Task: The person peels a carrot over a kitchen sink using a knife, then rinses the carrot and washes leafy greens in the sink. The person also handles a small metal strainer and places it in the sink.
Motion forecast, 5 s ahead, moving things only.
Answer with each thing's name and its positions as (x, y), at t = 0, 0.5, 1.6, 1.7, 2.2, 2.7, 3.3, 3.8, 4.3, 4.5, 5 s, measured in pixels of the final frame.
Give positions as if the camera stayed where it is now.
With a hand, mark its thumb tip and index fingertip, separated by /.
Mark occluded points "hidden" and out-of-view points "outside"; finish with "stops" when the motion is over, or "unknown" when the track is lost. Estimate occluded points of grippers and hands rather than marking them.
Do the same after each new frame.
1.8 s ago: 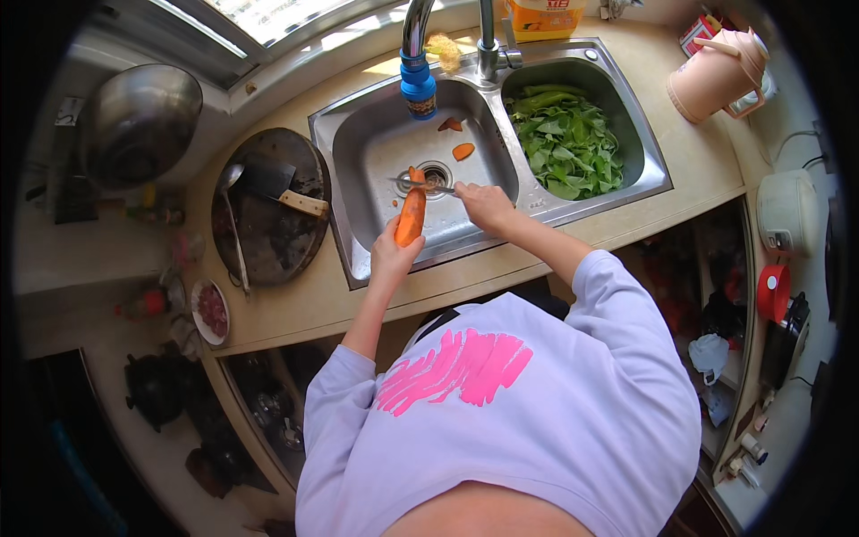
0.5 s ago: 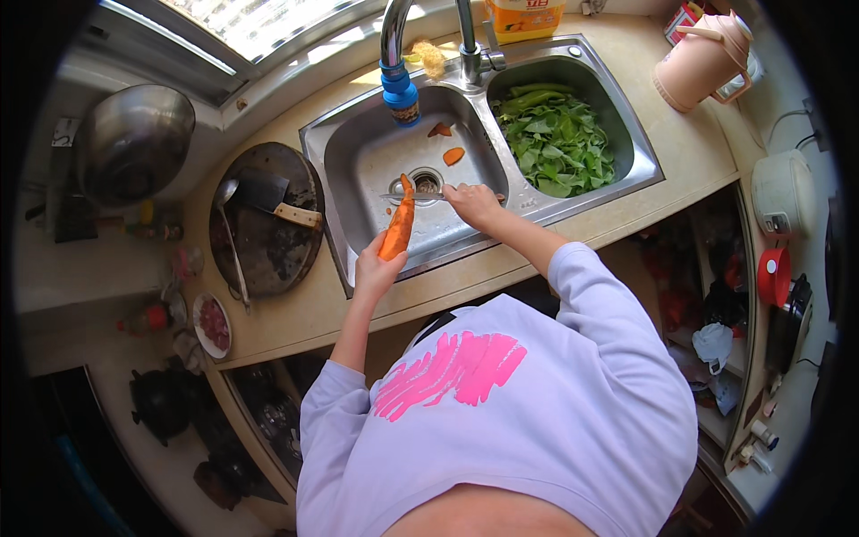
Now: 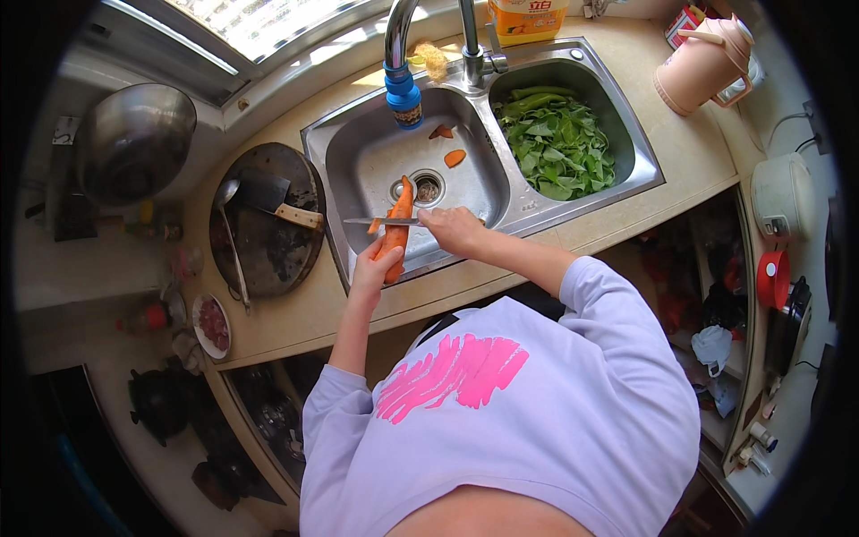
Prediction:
large orange carrot: (397, 230) (397, 229) (388, 236) (391, 237) (384, 240) (375, 237) (380, 237) (384, 236) (379, 238) stops
small paring knife: (400, 222) (405, 213) (399, 207) (433, 183) (445, 178) (442, 176) (406, 195) (442, 180) (439, 181) (404, 196) (397, 195)
left hand: (401, 248)/(400, 241) (402, 251)/(398, 236) (372, 244)/(400, 237) (372, 244)/(403, 237) (365, 253)/(391, 247) (355, 248)/(387, 238) (362, 248)/(399, 234) (364, 254)/(391, 244) (363, 255)/(384, 243) (361, 256)/(385, 245) (361, 256)/(377, 243)
right hand: (436, 222)/(432, 215) (439, 222)/(435, 215) (437, 211)/(434, 204) (454, 197)/(452, 194) (468, 191)/(463, 186) (467, 195)/(462, 189) (438, 212)/(433, 203) (463, 194)/(460, 189) (461, 196)/(459, 191) (440, 208)/(436, 202) (431, 210)/(426, 201)

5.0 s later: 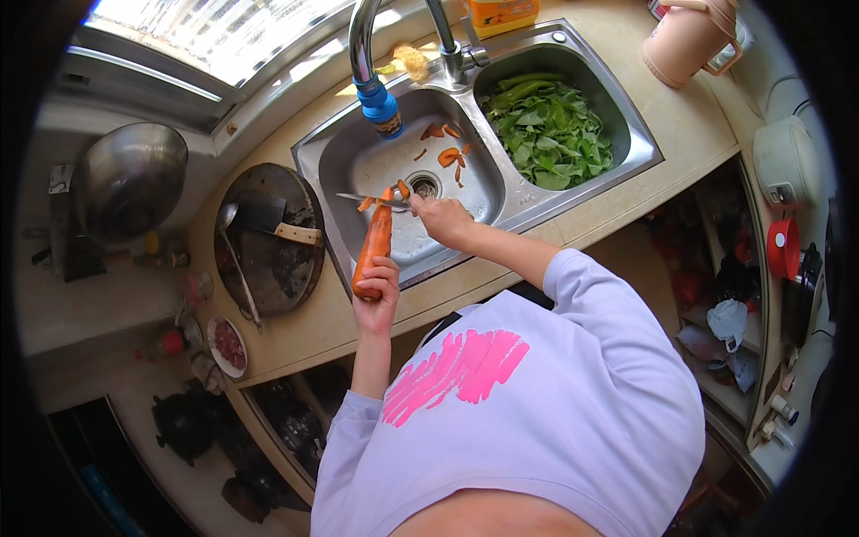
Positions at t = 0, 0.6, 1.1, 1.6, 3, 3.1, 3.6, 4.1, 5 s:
large orange carrot: (374, 248) (378, 244) (392, 241) (391, 240) (385, 243) (387, 241) (394, 242) (394, 240) (399, 237)
small paring knife: (392, 203) (388, 233) (431, 187) (420, 189) (389, 231) (384, 237) (394, 222) (404, 205) (416, 205)
left hand: (361, 268)/(376, 253) (355, 252)/(385, 242) (377, 252)/(398, 247) (377, 255)/(396, 251) (363, 252)/(388, 246) (367, 249)/(391, 244) (372, 251)/(394, 247) (374, 249)/(395, 245) (379, 246)/(393, 232)
right hand: (427, 214)/(422, 205) (422, 239)/(417, 231) (460, 197)/(453, 187) (447, 202)/(442, 196) (425, 233)/(416, 224) (422, 235)/(413, 230) (430, 224)/(424, 218) (437, 211)/(431, 205) (445, 217)/(439, 209)

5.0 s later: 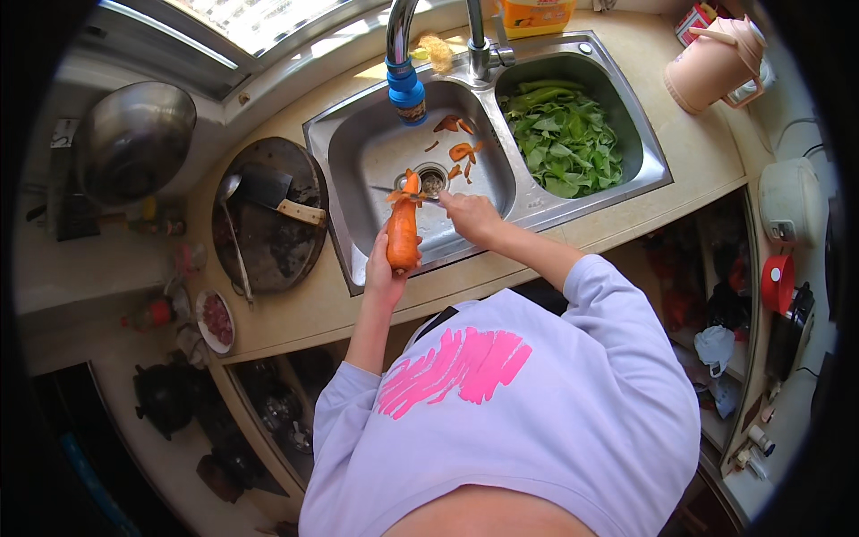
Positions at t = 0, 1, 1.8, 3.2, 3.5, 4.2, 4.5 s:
small paring knife: (424, 196) (414, 210) (401, 230) (436, 182) (396, 230) (443, 184) (403, 210)
left hand: (383, 233)/(399, 220) (386, 234)/(401, 226) (406, 244)/(404, 226) (414, 250)/(397, 222) (415, 246)/(393, 217) (415, 261)/(390, 227) (414, 253)/(388, 217)
right hand: (452, 211)/(447, 202) (440, 213)/(437, 207) (435, 230)/(429, 221) (462, 196)/(459, 189) (436, 225)/(429, 217) (467, 196)/(466, 189) (441, 215)/(436, 206)

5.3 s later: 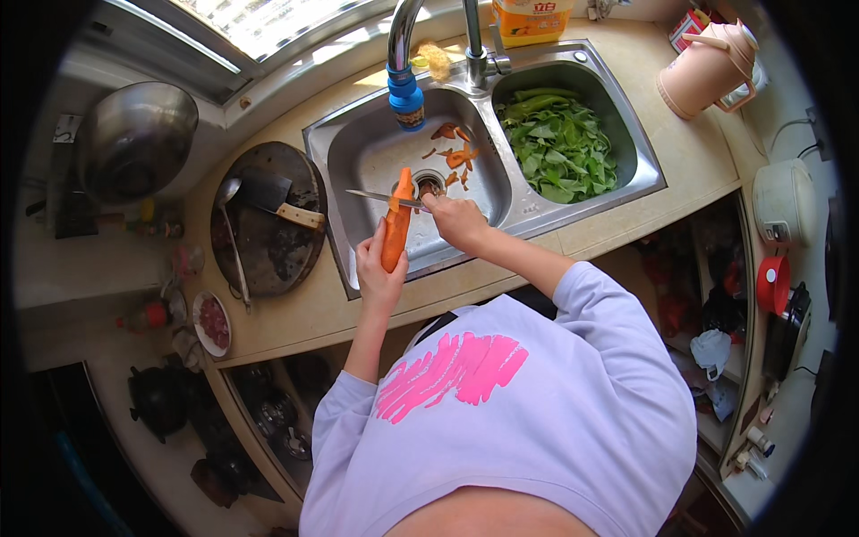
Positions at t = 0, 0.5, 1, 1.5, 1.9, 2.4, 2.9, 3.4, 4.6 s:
large orange carrot: (397, 223) (394, 223) (392, 226) (385, 214) (399, 218) (403, 230) (399, 239) (400, 240) (392, 235)
small paring knife: (405, 203) (414, 194) (450, 174) (431, 202) (427, 192) (413, 211) (403, 231) (409, 210) (401, 211)
left hand: (401, 253)/(381, 221) (398, 255)/(379, 223) (393, 257)/(370, 227) (368, 219)/(354, 203) (373, 200)/(403, 203) (389, 211)/(411, 221) (379, 217)/(404, 223) (383, 216)/(408, 226) (408, 230)/(393, 209)
right hand: (439, 212)/(433, 204) (446, 202)/(442, 196) (469, 188)/(466, 183) (430, 219)/(439, 223) (433, 219)/(432, 214) (444, 212)/(440, 204) (436, 232)/(431, 225) (443, 217)/(438, 210) (434, 214)/(432, 208)

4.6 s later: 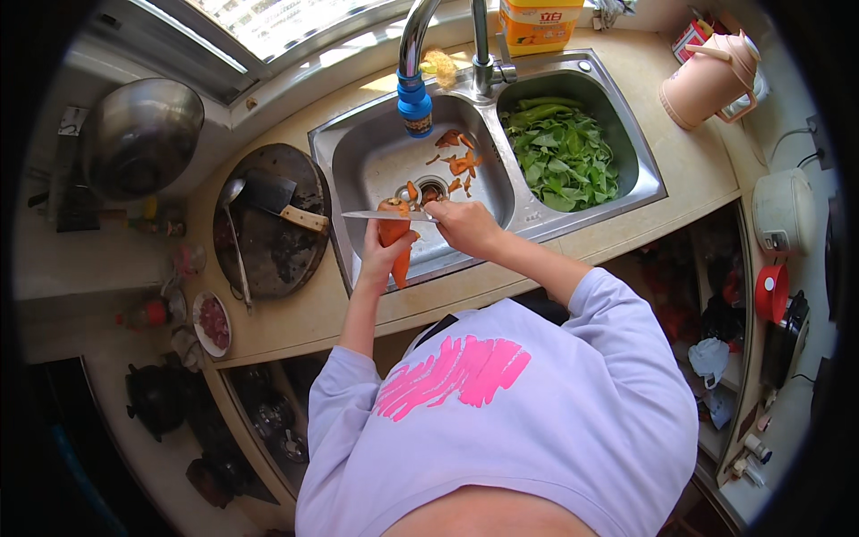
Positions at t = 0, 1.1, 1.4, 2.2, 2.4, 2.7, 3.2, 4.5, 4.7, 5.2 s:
large orange carrot: (396, 239) (389, 232) (391, 220) (397, 221) (403, 212) (392, 223) (397, 238) (405, 256) (390, 247) (405, 252)
small paring knife: (405, 216) (411, 206) (415, 201) (418, 193) (421, 195) (439, 197) (429, 188) (411, 209) (432, 193) (409, 213)
left hand: (412, 235)/(397, 213) (410, 220)/(399, 213) (408, 216)/(394, 202) (422, 216)/(408, 201) (422, 212)/(397, 208) (414, 208)/(402, 202) (400, 210)/(402, 206) (408, 227)/(408, 230) (391, 216)/(393, 217) (400, 223)/(408, 225)
right hand: (438, 220)/(436, 214) (443, 218)/(437, 206) (439, 216)/(437, 205) (443, 209)/(439, 198) (436, 209)/(433, 202) (453, 212)/(453, 202) (443, 204)/(447, 200) (452, 216)/(448, 208) (455, 209)/(452, 200) (437, 219)/(433, 213)

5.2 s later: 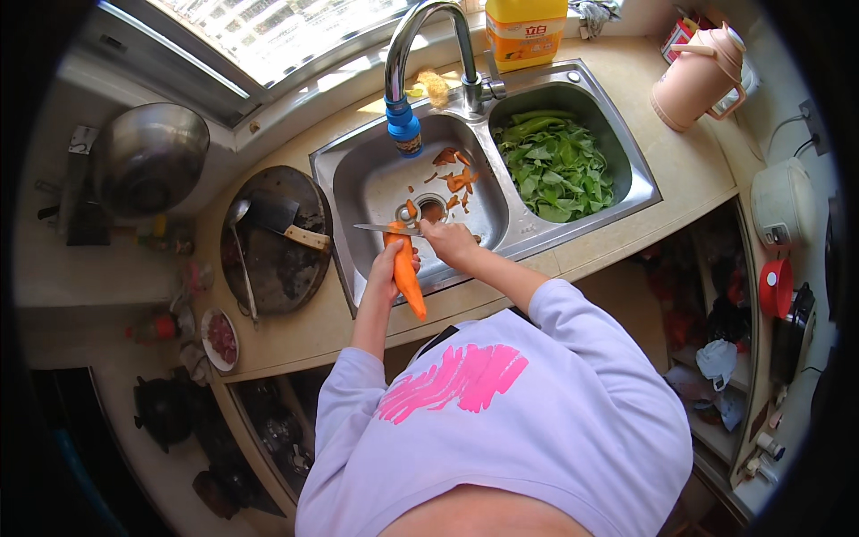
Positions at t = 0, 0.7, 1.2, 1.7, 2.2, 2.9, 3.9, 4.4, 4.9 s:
small paring knife: (407, 231) (396, 225) (403, 225) (416, 214) (442, 199) (415, 220) (435, 197) (438, 207) (407, 218)
left hand: (399, 240)/(406, 243) (395, 230)/(406, 228) (374, 226)/(403, 228) (376, 226)/(407, 229) (381, 226)/(413, 231) (380, 223)/(410, 226) (374, 225)/(406, 230) (368, 224)/(402, 226) (383, 228)/(414, 235)
right hand: (434, 235)/(430, 229) (427, 231)/(424, 222) (434, 234)/(431, 226) (446, 225)/(444, 218) (460, 217)/(458, 210) (446, 230)/(442, 224) (457, 216)/(454, 208) (457, 223)/(456, 217) (440, 225)/(437, 219)

